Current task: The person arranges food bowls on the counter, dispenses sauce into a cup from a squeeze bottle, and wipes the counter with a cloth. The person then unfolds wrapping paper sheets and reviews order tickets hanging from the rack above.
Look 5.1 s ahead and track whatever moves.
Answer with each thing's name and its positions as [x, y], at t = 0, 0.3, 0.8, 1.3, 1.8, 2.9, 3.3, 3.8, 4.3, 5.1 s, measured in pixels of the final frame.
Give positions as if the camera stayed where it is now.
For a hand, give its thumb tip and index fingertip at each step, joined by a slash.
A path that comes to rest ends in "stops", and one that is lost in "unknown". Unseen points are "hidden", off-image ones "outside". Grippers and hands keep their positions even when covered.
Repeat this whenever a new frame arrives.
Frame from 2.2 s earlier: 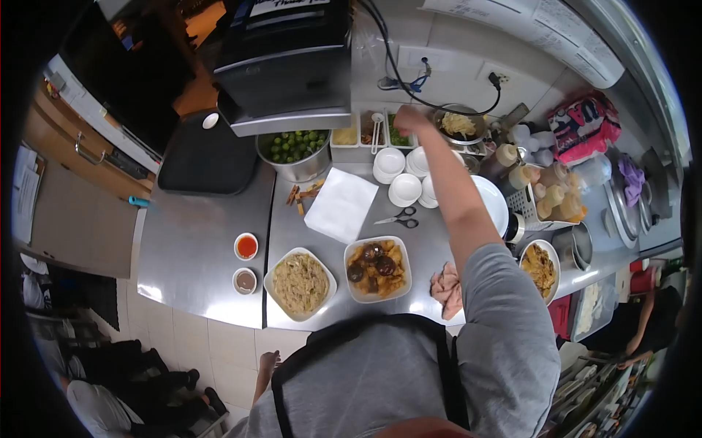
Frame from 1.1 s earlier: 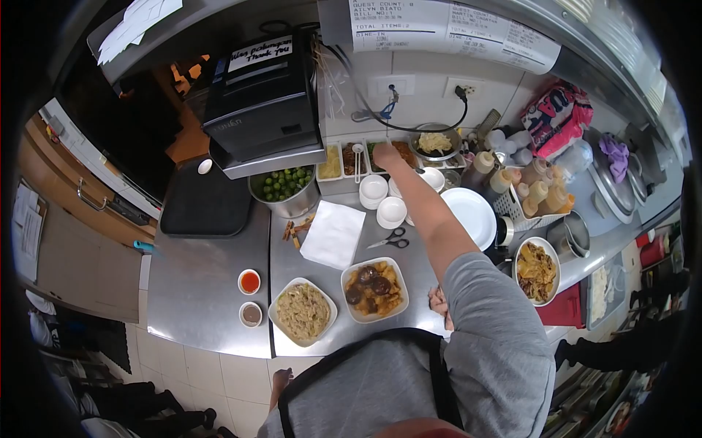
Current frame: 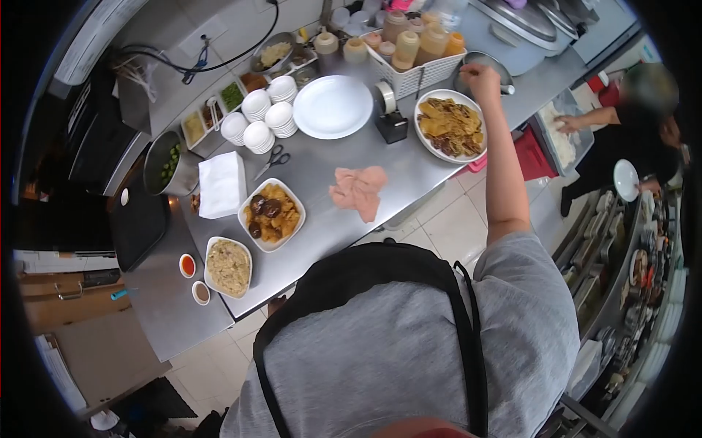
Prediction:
white oval dish of stir-fried food: [451, 126] [451, 126] [451, 126] [451, 126] [452, 127] [198, 300] [165, 315] [149, 291] [145, 286] [145, 286]
white square bowl of pale food: [228, 267] [228, 267] [228, 267] [228, 267] [228, 267] [228, 267] [228, 267] [228, 267] [227, 264] [165, 346]
white square bowl of mushroom stew: [271, 215] [271, 215] [271, 215] [271, 215] [271, 215] [271, 215] [271, 215] [271, 215] [270, 214] [190, 327]
pinch of chopped green onions: [465, 73] [459, 123] [459, 123] [459, 123] [456, 124] [191, 305] [161, 318] [145, 293] stops
left hand: [286, 293]/[285, 294] [291, 283]/[291, 283] [304, 296]/[299, 294] [301, 298]/[299, 302] [344, 264]/[341, 261] [183, 341]/[187, 324] [160, 338]/[161, 325] [152, 315]/[155, 305] [236, 284]/[232, 273] [174, 356]/[173, 351]
right hand: [466, 70]/[464, 63] [468, 95]/[464, 92] [471, 98]/[468, 96] [465, 131]/[462, 129] [463, 152]/[456, 153] [283, 235]/[287, 241] [431, 198]/[436, 197] [334, 200]/[335, 194] [296, 213]/[291, 208] [196, 319]/[194, 316]

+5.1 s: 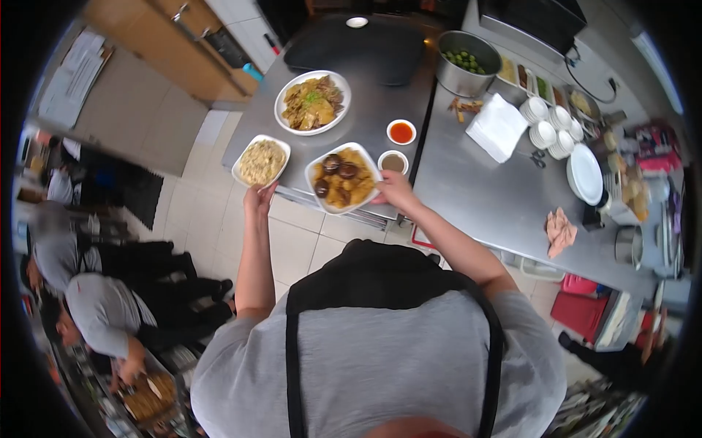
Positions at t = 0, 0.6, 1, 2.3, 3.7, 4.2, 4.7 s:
white square bowl of pale food: [261, 162] [268, 138] stops
white square bowl of mushroom stew: [343, 178] [324, 146] stops
left hand: [263, 180]/[262, 174] [262, 155]/[264, 157] [290, 134]/[279, 123] [468, 283]/[467, 276] [434, 285]/[431, 276] [349, 240]/[346, 237] [291, 163]/[299, 160]
right hand: [377, 182]/[371, 177] [354, 154]/[360, 146] [483, 220]/[480, 226] [547, 265]/[548, 265] [552, 275]/[548, 272] [528, 210]/[530, 205] [322, 176]/[314, 170]

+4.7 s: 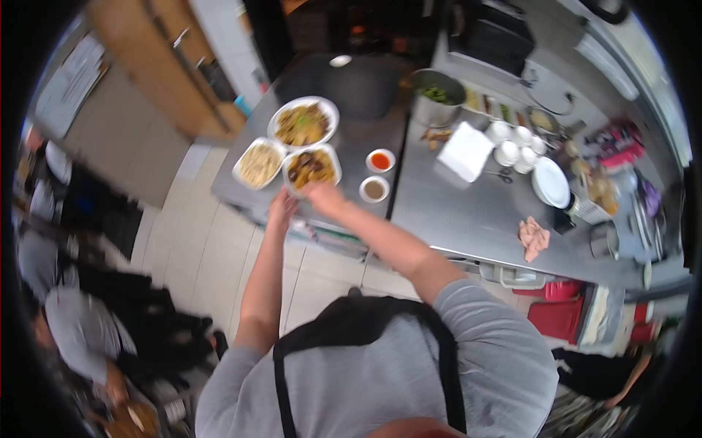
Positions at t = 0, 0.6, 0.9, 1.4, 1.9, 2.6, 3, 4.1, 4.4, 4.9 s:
pink cloth: [533, 238] [533, 238] [528, 242] [501, 226] [535, 224] [531, 225] [530, 224] [530, 225] stops
left hand: [284, 185]/[290, 184] [305, 176]/[304, 172] [442, 184]/[440, 180] [552, 144]/[549, 140] [605, 78]/[601, 67] [614, 73]/[614, 73] [615, 74]/[615, 74] [611, 75]/[612, 74] [612, 81]/[612, 81] [598, 75]/[593, 69]
right hand: [313, 196]/[306, 190] [510, 212]/[512, 205] [542, 236]/[541, 233] [507, 227]/[506, 220] [541, 223]/[540, 219] [535, 228]/[536, 221] [537, 227]/[538, 221] [538, 228]/[539, 221] [537, 228]/[537, 221] [541, 223]/[541, 221]

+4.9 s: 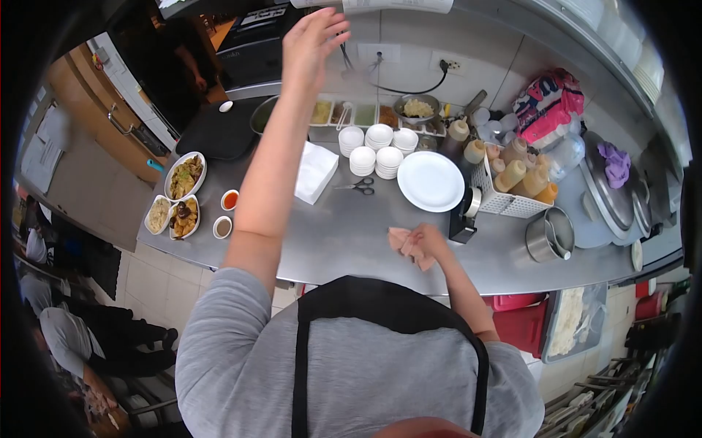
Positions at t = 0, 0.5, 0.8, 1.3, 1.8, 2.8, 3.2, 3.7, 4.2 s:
pink cloth: [410, 245] [338, 235] [354, 239] [400, 222] stops
small clear lidded sauce cup: hidden hidden hidden [489, 123] [484, 128] [384, 201] [362, 215] [364, 208] [387, 218]
squeeze bottle of tan sauce: [532, 182] [532, 182] [532, 182] [532, 182] [532, 182] [532, 182] [539, 175] [564, 179] [438, 280]
left hand: [323, 15]/[333, 11] [286, 205]/[292, 205] [310, 205]/[316, 206] [336, 198]/[341, 200] [320, 204]/[324, 209] [366, 190]/[377, 185] [344, 204]/[359, 200] [347, 197]/[365, 194] [370, 207]/[385, 203]
right hand: [414, 237]/[414, 234] [341, 240]/[338, 236] [357, 235]/[353, 233] [492, 109]/[493, 111] [481, 113]/[484, 101] [504, 167]/[525, 154] [528, 172]/[548, 167] [561, 172]/[589, 163] [419, 263]/[415, 245]

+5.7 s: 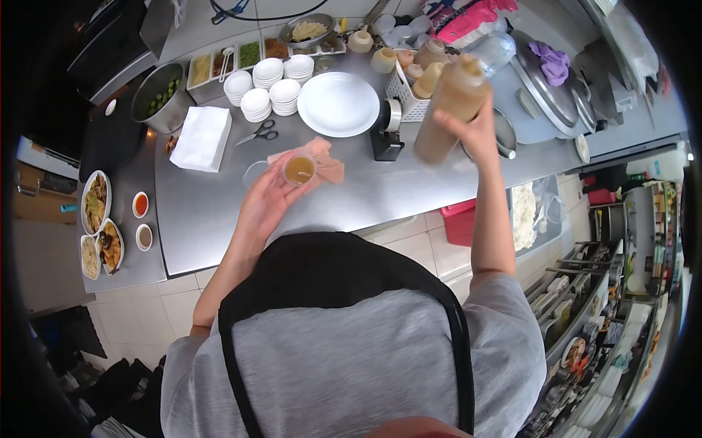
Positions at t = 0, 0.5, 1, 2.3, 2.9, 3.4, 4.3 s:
small clear lidded sauce cup: [298, 169] [298, 172] [323, 173] [321, 185] [247, 196] [237, 197] [237, 197]
squeeze bottle of tan sauce: [451, 111] [463, 82] [457, 83] stops
clear plastic bag: hidden hidden hidden hidden [507, 43] [510, 41] [249, 115]
left hand: [276, 162]/[294, 151] [277, 167]/[293, 157] [299, 165]/[314, 155] [314, 187]/[313, 175] [243, 195]/[238, 191] [233, 185]/[223, 177] [219, 130]/[229, 106]
right hand: [435, 116]/[457, 80] [457, 79]/[485, 74] [324, 190]/[325, 141] [314, 179]/[321, 180] [489, 38]/[490, 35] [540, 18]/[538, 17] [267, 104]/[281, 40]

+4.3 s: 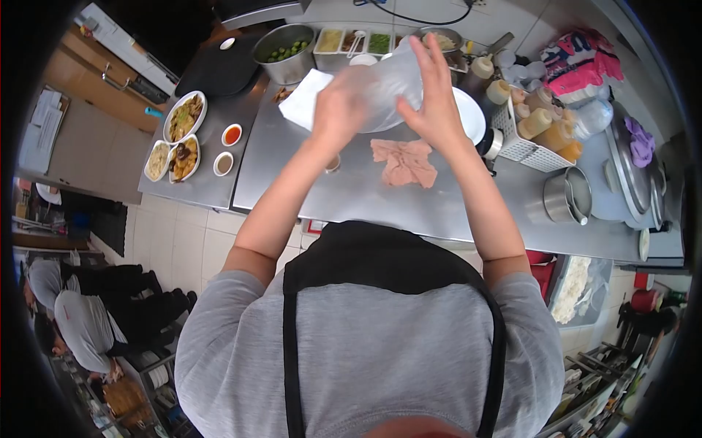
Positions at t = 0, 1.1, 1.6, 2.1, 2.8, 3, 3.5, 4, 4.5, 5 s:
small clear lidded sauce cup: [331, 163] [386, 178] [356, 165] [346, 153] hidden hidden hidden [364, 192] [383, 177] [386, 175]
clear plastic bag: [386, 88] [351, 143] [357, 151] [341, 148] [326, 171] [338, 158] [360, 188] [384, 167] [382, 162] [386, 160]
left hand: [353, 90]/[370, 74] [363, 167]/[380, 146] [332, 167]/[336, 147] [354, 171]/[325, 131] [363, 180]/[361, 172] [362, 174]/[359, 164] [345, 175]/[352, 165] [373, 179]/[370, 175] [380, 149]/[379, 144] [380, 151]/[379, 140]
right hand: [404, 85]/[433, 37] [347, 140]/[346, 135] [337, 156]/[337, 151] [345, 161]/[342, 145] [322, 170]/[323, 166] [327, 153]/[327, 147] [370, 192]/[379, 196] [417, 153]/[416, 142] [383, 162]/[385, 154] [397, 130]/[391, 129]

